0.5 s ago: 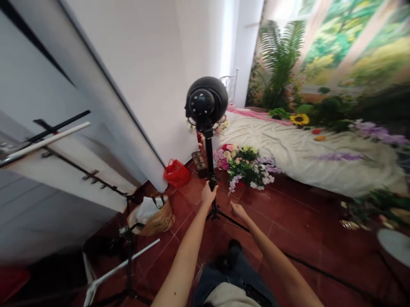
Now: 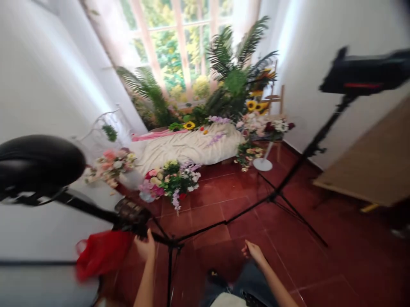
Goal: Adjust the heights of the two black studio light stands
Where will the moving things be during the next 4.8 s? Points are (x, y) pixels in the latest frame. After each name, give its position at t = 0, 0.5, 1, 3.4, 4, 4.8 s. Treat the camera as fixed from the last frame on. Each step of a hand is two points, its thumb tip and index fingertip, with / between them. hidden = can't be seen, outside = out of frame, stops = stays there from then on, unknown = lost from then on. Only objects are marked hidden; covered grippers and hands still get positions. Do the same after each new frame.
black light stand with ZHEYU studio light: (311, 149) (311, 149) (311, 149) (322, 125) (342, 101) (337, 103)
right hand: (245, 240)/(246, 249) (325, 233)/(326, 243) (357, 209)/(355, 219) (322, 131)/(324, 130) (342, 100)/(338, 106) (347, 112)/(347, 109)

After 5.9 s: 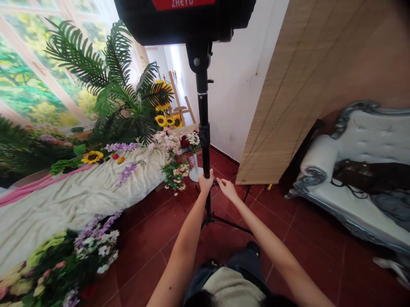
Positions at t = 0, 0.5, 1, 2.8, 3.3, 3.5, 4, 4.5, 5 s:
black light stand with ZHEYU studio light: (205, 139) (205, 138) (205, 138) (199, 200) (199, 200) (199, 200) hidden hidden hidden
left hand: (213, 170)/(213, 177) (213, 170)/(213, 177) (213, 170)/(212, 177) outside unknown
right hand: (217, 179)/(219, 187) (216, 181)/(217, 182) (216, 179)/(217, 187) outside outside unknown

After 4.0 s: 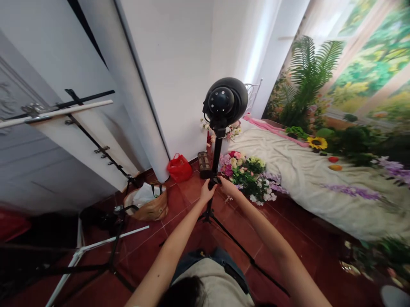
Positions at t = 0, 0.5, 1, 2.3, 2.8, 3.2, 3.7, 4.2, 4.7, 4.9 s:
black light stand with round dome lamp: (217, 159) (214, 158) (213, 159) (214, 158) (214, 160) (215, 159) (218, 140) (218, 137) (217, 139) (216, 141)
right hand: (220, 187)/(218, 178) (220, 182)/(218, 179) (219, 181)/(216, 177) (223, 196)/(220, 185) (216, 190)/(220, 178) (209, 178)/(210, 180) (209, 150)/(211, 156) (210, 147)/(210, 148) (212, 155)/(212, 149) (223, 168)/(218, 170)

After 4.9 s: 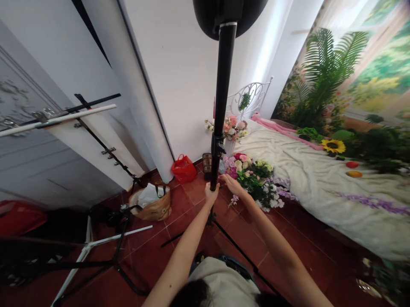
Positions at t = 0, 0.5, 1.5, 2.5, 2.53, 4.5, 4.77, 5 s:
left hand: (219, 184)/(216, 185) (219, 185)/(215, 186) (218, 186)/(215, 187) (218, 187)/(215, 187) (218, 187)/(215, 187) (216, 192)/(216, 188) (219, 190)/(217, 185) (224, 191)/(218, 184)
right hand: (224, 176)/(219, 178) (223, 180)/(223, 180) (218, 183)/(220, 181) (218, 182)/(221, 187) (219, 183)/(221, 187) (240, 255)/(239, 266) unknown

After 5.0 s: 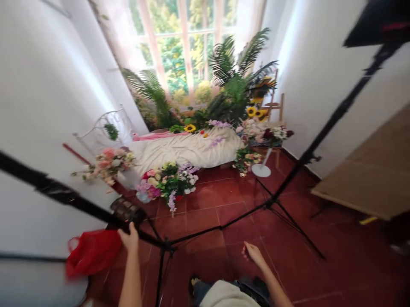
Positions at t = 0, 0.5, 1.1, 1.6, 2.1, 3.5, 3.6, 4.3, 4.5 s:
black light stand with ZHEYU studio light: (324, 134) (324, 134) (324, 134) (324, 134) (327, 117) (325, 118) (325, 118) (332, 111) (323, 126)
left hand: (132, 223)/(124, 224) (237, 245)/(237, 248) (293, 185)/(290, 188) (319, 142)/(314, 138) (329, 137)/(322, 142) (324, 139)/(320, 142) (323, 139)/(320, 143) (325, 145)/(319, 145) (324, 146)/(318, 143)
right hand: (243, 242)/(246, 251) (373, 272)/(368, 286) (342, 184)/(339, 192) (327, 152)/(326, 150) (323, 149)/(325, 149) (340, 134)/(337, 134) (338, 125)/(341, 121) (334, 113)/(333, 115) (322, 129)/(323, 130)

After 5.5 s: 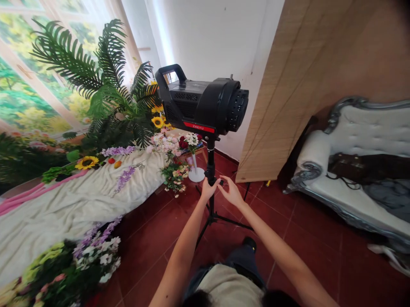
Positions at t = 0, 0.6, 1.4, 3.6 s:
black light stand with ZHEYU studio light: (211, 162) (211, 165) (211, 166) outside
right hand: (219, 185)/(220, 177) (222, 180)/(221, 181) (221, 182)/(224, 184) unknown

